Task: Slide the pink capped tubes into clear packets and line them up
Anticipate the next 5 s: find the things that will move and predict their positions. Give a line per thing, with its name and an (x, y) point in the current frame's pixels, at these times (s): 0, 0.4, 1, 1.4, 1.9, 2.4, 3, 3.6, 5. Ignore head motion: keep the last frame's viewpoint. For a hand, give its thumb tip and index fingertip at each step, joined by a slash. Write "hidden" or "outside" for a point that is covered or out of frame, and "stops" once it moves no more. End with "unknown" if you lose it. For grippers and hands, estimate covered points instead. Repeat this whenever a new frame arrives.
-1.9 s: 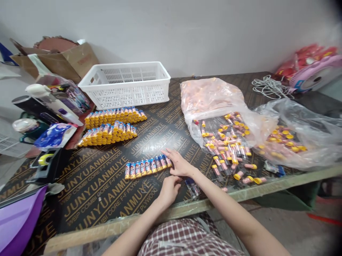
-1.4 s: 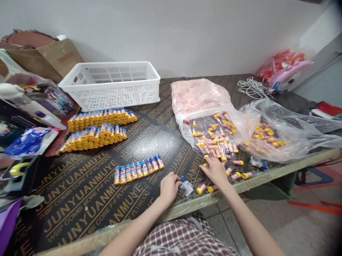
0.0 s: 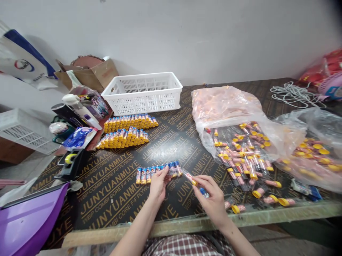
pink tube with yellow cap: (190, 178) (184, 181) (186, 189) (186, 189) (186, 189) (184, 185) (182, 166) stops
clear packet with blue top: (173, 170) (176, 172) (186, 186) (186, 186) (185, 186) (183, 182) (181, 165) stops
left hand: (170, 167)/(170, 171) (176, 170)/(174, 168) (190, 185)/(189, 187) (190, 185)/(190, 186) (189, 185)/(189, 187) (184, 180)/(185, 182) (139, 178)/(137, 172) (148, 184)/(145, 170) (192, 192)/(195, 193)
right hand: (196, 186)/(192, 179) (192, 189)/(185, 183) (191, 198)/(185, 172) (192, 200)/(187, 172) (192, 201)/(188, 172) (190, 193)/(183, 169) (184, 177)/(176, 157) (178, 181)/(176, 167) (212, 173)/(212, 171)

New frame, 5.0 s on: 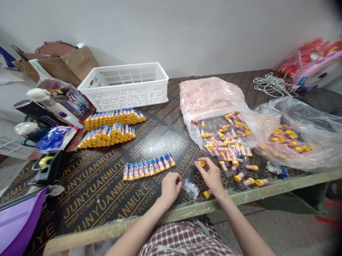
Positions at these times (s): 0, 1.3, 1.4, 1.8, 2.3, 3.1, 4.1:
pink tube with yellow cap: (200, 164) (171, 177) (170, 178) (173, 184) (172, 184) (117, 174) (117, 175)
clear packet with blue top: hidden (164, 169) (167, 172) (172, 181) (172, 181) (117, 172) (117, 173)
left hand: (180, 183)/(182, 183) (166, 167)/(165, 163) (169, 170)/(170, 167) (176, 180)/(178, 180) (176, 180)/(178, 177) (124, 169)/(116, 176) (187, 185)/(183, 181)
right hand: (197, 163)/(197, 162) (181, 182)/(173, 175) (180, 183)/(175, 168) (179, 192)/(170, 170) (180, 193)/(172, 168) (187, 167)/(186, 155) (209, 155)/(208, 151)

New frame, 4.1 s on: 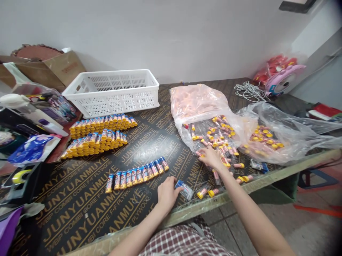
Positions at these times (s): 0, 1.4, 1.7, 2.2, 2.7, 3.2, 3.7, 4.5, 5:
pink tube with yellow cap: (200, 154) (176, 174) (169, 180) (165, 183) (169, 189) (169, 188) (123, 171) (105, 184) (105, 184)
clear packet with blue top: (182, 186) (157, 172) (159, 174) (159, 174) (168, 186) (169, 185) (123, 169) (106, 183) (106, 183)
left hand: (181, 188)/(177, 185) (153, 169)/(153, 174) (153, 169)/(153, 174) (160, 173)/(159, 170) (170, 183)/(171, 186) (170, 183)/(171, 186) (129, 170)/(125, 174) (155, 178)/(155, 182) (173, 185)/(173, 187)
right hand: (201, 157)/(199, 153) (180, 182)/(177, 173) (174, 187)/(170, 179) (173, 188)/(166, 180) (175, 198)/(167, 174) (175, 198)/(169, 172) (169, 190)/(171, 164) (194, 167)/(192, 161) (197, 169)/(198, 165)

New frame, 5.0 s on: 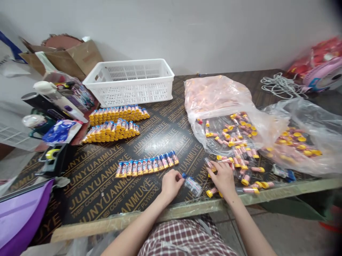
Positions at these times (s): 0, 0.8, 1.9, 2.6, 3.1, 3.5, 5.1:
pink tube with yellow cap: (211, 166) (201, 170) (179, 172) (182, 179) (181, 176) (172, 157) hidden
clear packet with blue top: hidden (187, 179) (171, 164) (182, 177) (180, 174) (170, 154) hidden
left hand: (182, 180)/(182, 181) (181, 180)/(184, 178) (168, 159)/(169, 163) (185, 174)/(185, 173) (183, 168)/(183, 168) (176, 153)/(171, 148) unknown
right hand: (209, 167)/(210, 163) (199, 170)/(198, 167) (188, 181)/(183, 174) (187, 188)/(182, 164) (186, 187)/(185, 160) (181, 158)/(182, 148) unknown

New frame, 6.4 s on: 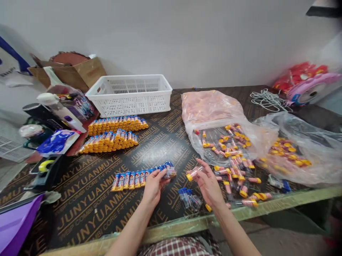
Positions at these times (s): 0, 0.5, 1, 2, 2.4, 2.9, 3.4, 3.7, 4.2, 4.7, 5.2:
pink tube with yellow cap: (194, 173) (187, 180) (179, 188) (178, 192) (178, 191) (166, 169) hidden hidden hidden hidden hidden
clear packet with blue top: (169, 172) (169, 178) (172, 180) (177, 189) (178, 189) (164, 166) hidden hidden hidden hidden hidden
pink tube with yellow cap: (223, 171) (223, 171) (223, 171) (223, 171) (223, 171) (223, 171) (217, 179) (216, 177) (196, 175) (181, 181) (174, 190)
clear packet with blue top: hidden hidden hidden hidden hidden hidden hidden hidden (174, 181) (165, 174) (170, 178)
left hand: (168, 169)/(165, 172) (167, 171)/(167, 176) (174, 178)/(173, 175) (182, 188)/(181, 190) (182, 188)/(181, 189) (172, 169)/(164, 163) (178, 177)/(173, 178) (181, 192)/(180, 193) (174, 180)/(171, 177) (161, 169)/(161, 174) (175, 179)/(173, 175)
right hand: (197, 168)/(196, 159) (182, 181)/(188, 162) (175, 193)/(180, 171) (183, 203)/(178, 175) (183, 203)/(179, 175) (186, 188)/(189, 165) (217, 180)/(213, 175) (213, 178)/(211, 176) (201, 181)/(200, 174) (190, 189)/(186, 182) (184, 195)/(179, 180)

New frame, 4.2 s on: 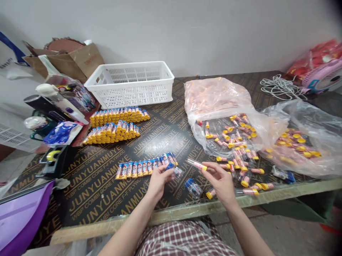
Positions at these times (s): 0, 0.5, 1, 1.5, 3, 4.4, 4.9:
pink tube with yellow cap: (198, 165) (184, 170) (177, 178) (181, 183) hidden hidden hidden
clear packet with blue top: (176, 171) (167, 165) (171, 168) (181, 180) hidden hidden hidden
pink tube with yellow cap: hidden hidden hidden hidden (215, 165) (195, 168) (190, 167)
clear packet with blue top: hidden hidden hidden hidden hidden (175, 185) (171, 170)
left hand: (176, 170)/(173, 167) (162, 159)/(163, 164) (176, 169)/(175, 166) (185, 176)/(184, 181) (188, 187)/(180, 180) (171, 184)/(174, 185) (170, 168)/(168, 170)
right hand: (203, 171)/(202, 165) (191, 179)/(188, 172) (186, 184)/(181, 170) (187, 192)/(179, 168) (214, 168)/(212, 165) (198, 173)/(195, 168) (195, 175)/(194, 169)

